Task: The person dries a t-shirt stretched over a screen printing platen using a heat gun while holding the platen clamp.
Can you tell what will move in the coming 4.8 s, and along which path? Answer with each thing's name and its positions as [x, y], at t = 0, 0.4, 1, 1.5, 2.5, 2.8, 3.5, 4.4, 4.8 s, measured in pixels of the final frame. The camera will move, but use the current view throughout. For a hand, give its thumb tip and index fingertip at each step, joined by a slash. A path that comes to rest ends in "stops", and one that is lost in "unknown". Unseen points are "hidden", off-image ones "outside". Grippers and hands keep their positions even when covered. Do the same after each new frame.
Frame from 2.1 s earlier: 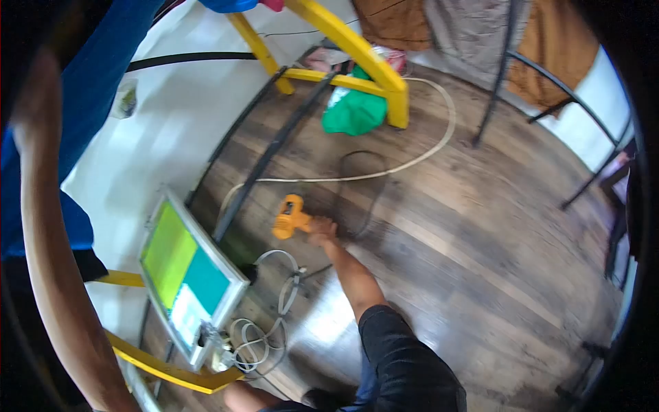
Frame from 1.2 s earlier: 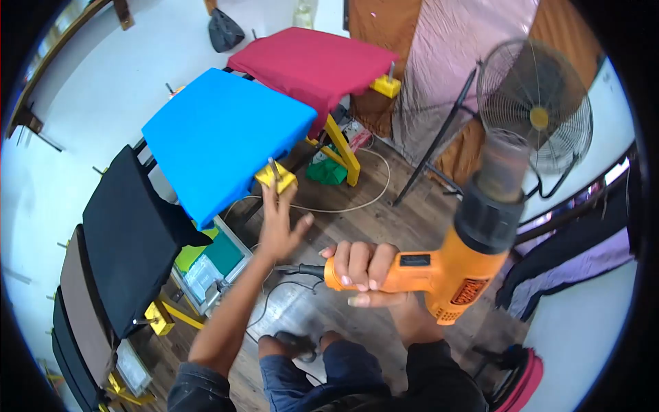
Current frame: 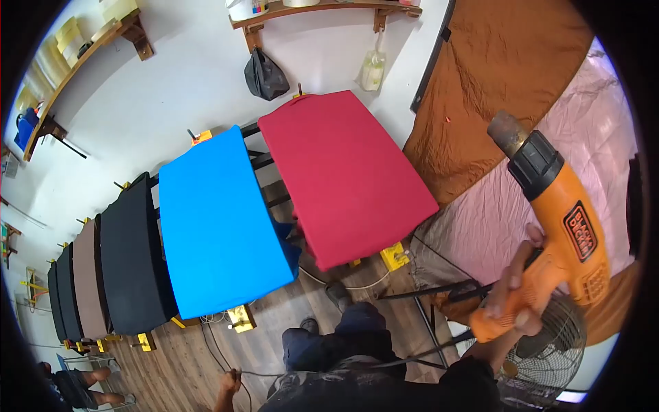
orange heat gun: [561, 235] [476, 201] [246, 345] hidden outside outside hidden hidden hidden
left hand: [239, 371]/[238, 375] [220, 383]/[216, 381] [163, 375]/[162, 376] [168, 399]/[168, 397] [147, 398]/[145, 397] [129, 399]/[127, 398] [104, 375]/[106, 373] [123, 408]/[124, 405] outside
right hand: [519, 316]/[533, 226] [445, 261]/[441, 203] [239, 368]/[238, 334] outside outside outside unknown

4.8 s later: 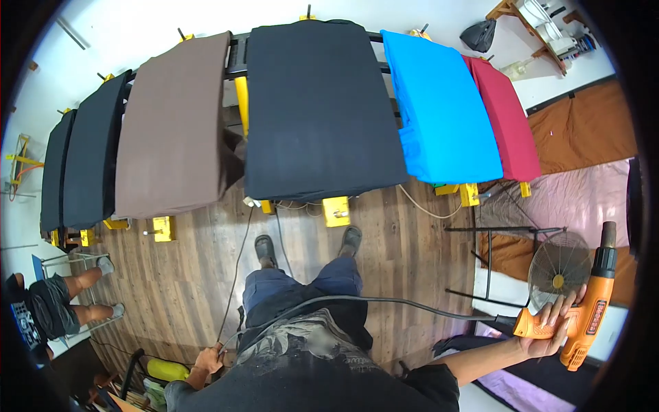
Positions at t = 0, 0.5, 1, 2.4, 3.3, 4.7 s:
orange heat gun: [589, 312] [613, 233] [601, 183] [560, 176] stops
left hand: [224, 353]/[220, 349] [329, 337]/[321, 334] [396, 263]/[392, 257] [450, 202]/[446, 201] [431, 203]/[435, 201] [440, 193]/[439, 199]
right hand: [567, 317]/[583, 284] [601, 238]/[604, 221] [592, 189]/[594, 182] [559, 184]/[558, 178] [552, 185]/[552, 182] [553, 184]/[553, 180]

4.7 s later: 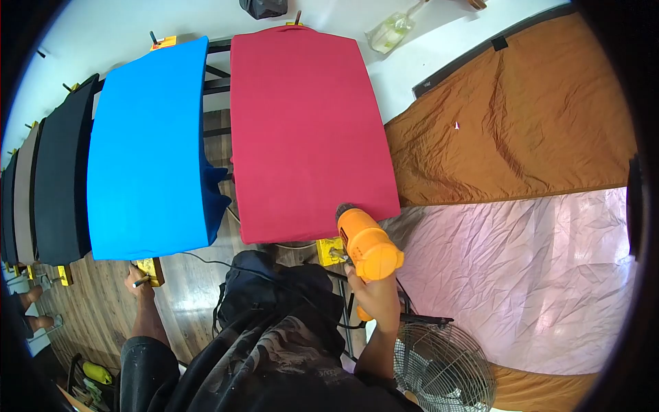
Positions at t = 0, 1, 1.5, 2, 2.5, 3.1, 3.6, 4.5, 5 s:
orange heat gun: [368, 247] [368, 242] [367, 239] [364, 233] [363, 224] [364, 212] [360, 212] [360, 216] [364, 208]
left hand: [130, 264]/[139, 269] [129, 254]/[140, 262] stops
right hand: [352, 271]/[354, 259] [349, 264]/[356, 247] [350, 265]/[357, 252] [346, 261]/[352, 251] [346, 252]/[349, 242] [346, 244]/[350, 238] [343, 238]/[349, 227] [344, 237]/[350, 227] [348, 230]/[352, 222]

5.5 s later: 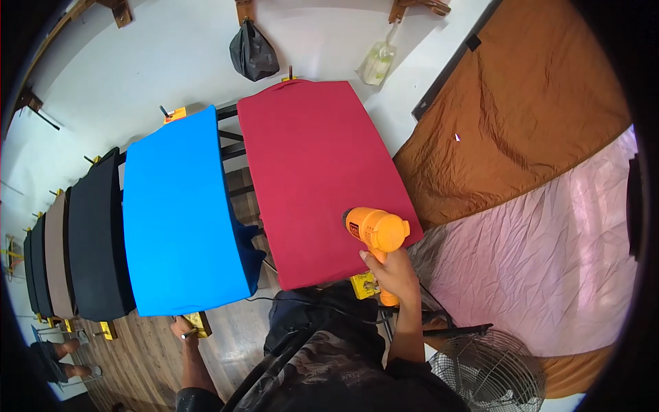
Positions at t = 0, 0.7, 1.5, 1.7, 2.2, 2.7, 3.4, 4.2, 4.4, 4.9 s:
orange heat gun: [377, 231] [368, 225] [360, 212] [360, 211] [360, 214] [371, 234] [378, 256] [381, 268] [378, 268] [373, 275]
right hand: [364, 257]/[368, 245] [357, 250]/[361, 246] [349, 236]/[353, 234] [348, 236]/[353, 231] [350, 238]/[355, 239] [359, 256]/[364, 248] [365, 281]/[370, 271] [369, 297]/[373, 288] [367, 296]/[371, 289] [361, 297]/[365, 292]

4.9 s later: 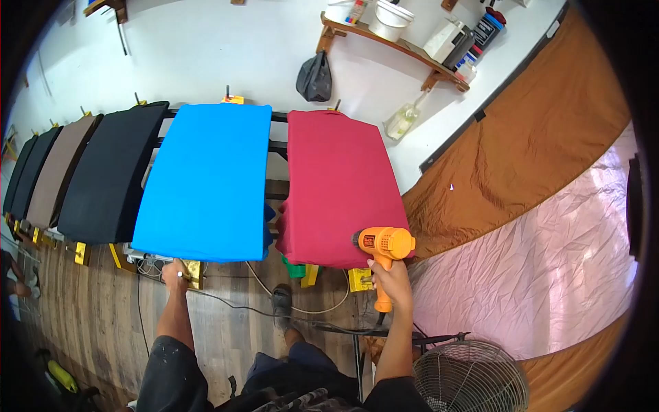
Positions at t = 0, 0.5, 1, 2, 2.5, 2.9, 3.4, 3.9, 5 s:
orange heat gun: [384, 245] [388, 251] [381, 241] [375, 244] [382, 250] [387, 250] [386, 248] [382, 239] [360, 218]
left hand: [175, 259]/[176, 268] [175, 259]/[176, 267] [175, 258]/[175, 265] [177, 260]/[180, 264] [172, 260]/[177, 270] [171, 272]/[182, 270] [172, 278]/[180, 276] [170, 270]/[180, 272] [177, 259]/[182, 267]
right hand: [372, 262]/[373, 262] [374, 267]/[377, 265] [368, 256]/[371, 256] [361, 263]/[364, 262] [372, 268]/[374, 267] [376, 267]/[379, 262] [376, 262]/[378, 258] [371, 254]/[375, 250] [344, 235]/[348, 238]

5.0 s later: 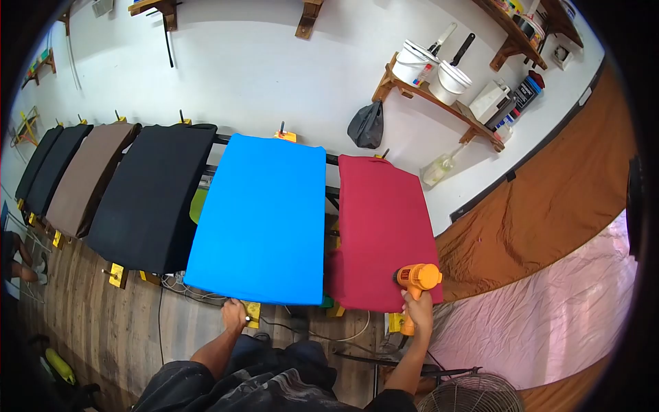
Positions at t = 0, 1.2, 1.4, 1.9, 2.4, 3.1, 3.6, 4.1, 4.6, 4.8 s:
orange heat gun: [417, 279] [429, 269] [428, 275] [427, 272] [425, 267] [427, 295] [422, 310] [424, 310] [420, 312] [418, 313]
right hand: [403, 292]/[405, 294] [421, 283]/[422, 284] [419, 288]/[420, 289] [419, 284]/[419, 286] [417, 281]/[417, 283] [417, 307]/[416, 307] [413, 323]/[413, 320] [412, 325]/[413, 323] [411, 328]/[413, 322] [412, 331]/[412, 323]

